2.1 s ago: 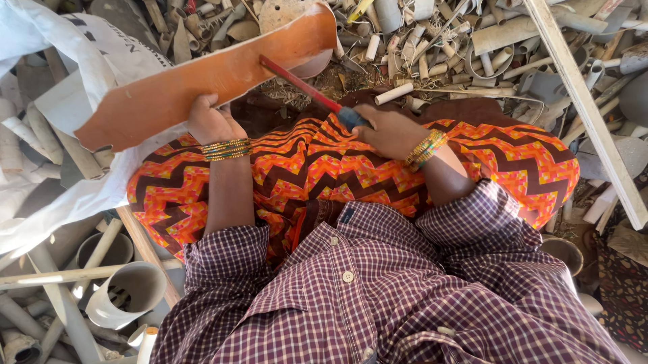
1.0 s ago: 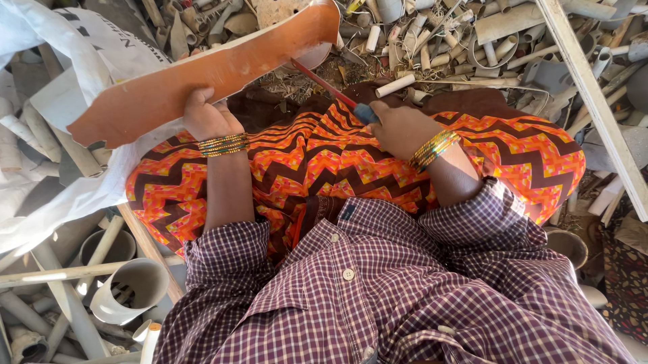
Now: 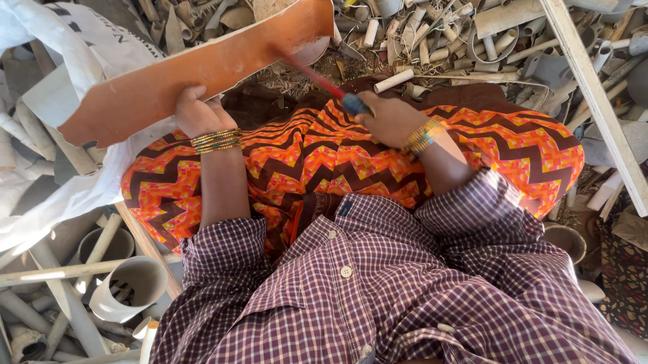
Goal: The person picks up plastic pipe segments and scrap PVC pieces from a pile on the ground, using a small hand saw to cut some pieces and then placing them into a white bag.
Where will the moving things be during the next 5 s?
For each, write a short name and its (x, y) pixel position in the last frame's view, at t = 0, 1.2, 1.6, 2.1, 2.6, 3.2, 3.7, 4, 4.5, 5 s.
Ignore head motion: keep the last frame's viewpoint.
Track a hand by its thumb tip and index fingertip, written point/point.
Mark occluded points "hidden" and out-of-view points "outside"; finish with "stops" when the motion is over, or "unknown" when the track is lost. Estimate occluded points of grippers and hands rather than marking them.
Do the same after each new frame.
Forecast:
orange curved pipe fragment: (198, 73) (203, 70) (208, 72) (213, 64) (214, 62) (209, 65) (217, 63) (215, 60) (222, 55) (216, 59)
red blade tool with blue handle: (324, 84) (291, 95) (311, 78) (289, 86) (297, 75) (300, 70) (322, 66) (325, 62) (322, 52) (318, 53)
left hand: (199, 88)/(191, 77) (204, 86)/(195, 78) (207, 84)/(198, 83) (211, 68)/(196, 65) (214, 65)/(201, 60) (209, 67)/(196, 64) (214, 67)/(207, 69) (216, 59)/(209, 56) (263, 66)/(240, 50) (249, 62)/(234, 55)
right hand: (359, 117)/(363, 100) (343, 127)/(342, 104) (341, 117)/(339, 96) (337, 122)/(333, 110) (336, 118)/(335, 107) (339, 112)/(344, 110) (346, 104)/(353, 98) (350, 100)/(359, 92) (352, 96)/(364, 93) (346, 95)/(356, 93)

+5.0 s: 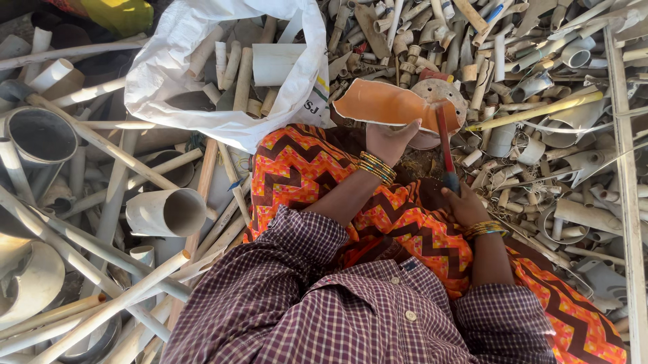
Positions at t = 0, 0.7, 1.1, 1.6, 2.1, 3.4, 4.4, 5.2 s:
left hand: (418, 122)/(409, 111) (415, 123)/(407, 109) (416, 122)/(409, 108) (417, 124)/(410, 110) (416, 124)/(408, 109) (408, 124)/(400, 110) (399, 122)/(393, 109) (403, 121)/(397, 110)
right hand: (445, 189)/(451, 193) (444, 186)/(450, 192) (446, 188)/(453, 192) (446, 188)/(453, 193) (445, 188)/(451, 196) (443, 198)/(454, 197) (446, 204)/(460, 190) (447, 202)/(461, 200)

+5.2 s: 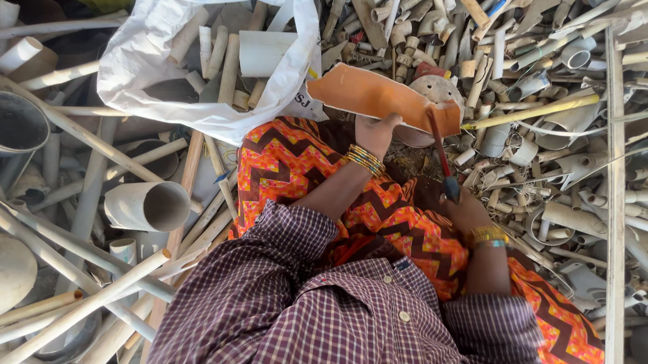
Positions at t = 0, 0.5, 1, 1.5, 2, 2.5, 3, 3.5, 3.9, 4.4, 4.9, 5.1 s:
orange curved pipe fragment: (385, 98) (394, 98) (395, 103) (396, 108) (390, 106) (371, 104) (372, 105) (391, 112) (454, 145) (350, 88) (350, 100) (353, 102)
red blade tool with blue handle: (441, 153) (441, 149) (444, 152) (440, 149) (445, 161) (434, 147) (442, 149) (454, 153) (446, 175) (493, 133) (462, 142) (481, 137)
left hand: (399, 118)/(393, 107) (410, 118)/(404, 104) (423, 130)/(418, 113) (426, 133)/(414, 107) (421, 128)/(409, 108) (398, 121)/(390, 107) (396, 124)/(388, 109) (412, 140)/(411, 122) (422, 145)/(435, 136) (355, 99)/(340, 83) (354, 114)/(344, 100) (358, 114)/(347, 99)
right hand: (441, 201)/(454, 199) (443, 192)/(450, 195) (441, 192)/(451, 192) (443, 192)/(452, 195) (441, 190)/(450, 194) (439, 190)/(448, 193) (443, 191)/(453, 190) (447, 189)/(458, 190) (439, 187)/(454, 178) (466, 178)/(486, 171) (449, 182)/(468, 178) (451, 184)/(469, 181)

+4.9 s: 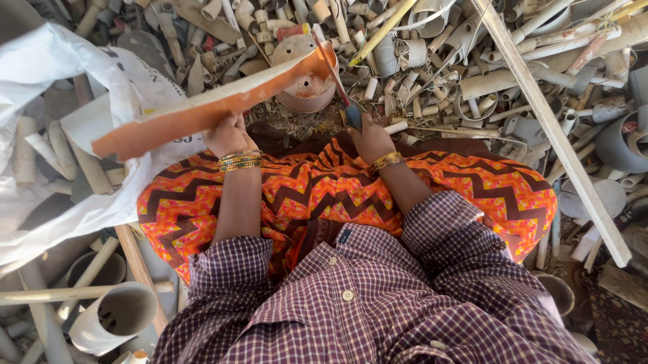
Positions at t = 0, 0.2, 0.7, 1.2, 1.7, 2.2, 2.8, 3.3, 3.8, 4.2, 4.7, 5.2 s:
orange curved pipe fragment: (218, 104) (220, 104) (225, 96) (227, 98) (206, 98) (190, 85) (206, 84) (220, 88) (225, 91) (224, 92) (214, 90) (214, 93)
red blade tool with blue handle: (337, 81) (352, 66) (331, 102) (328, 104) (333, 126) (329, 110) (326, 111) (322, 99) (320, 106) (323, 101) (331, 115) (339, 108)
left hand: (230, 114)/(213, 107) (232, 112)/(214, 105) (244, 103)/(230, 99) (253, 101)/(239, 93) (229, 114)/(226, 110) (237, 92)/(230, 85) (258, 94)/(243, 85) (270, 97)/(253, 89) (274, 100)/(257, 90) (273, 101)/(257, 89) (264, 97)/(252, 90) (266, 98)/(250, 88)
right hand: (349, 123)/(364, 108) (352, 123)/(368, 111) (349, 139)/(360, 133) (348, 141)/(356, 132) (359, 151)/(360, 129) (357, 144)/(359, 122) (353, 142)/(357, 120) (350, 140)/(353, 118) (347, 139)/(350, 119) (351, 139)/(355, 121) (362, 142)/(366, 128) (361, 140)/(364, 118)

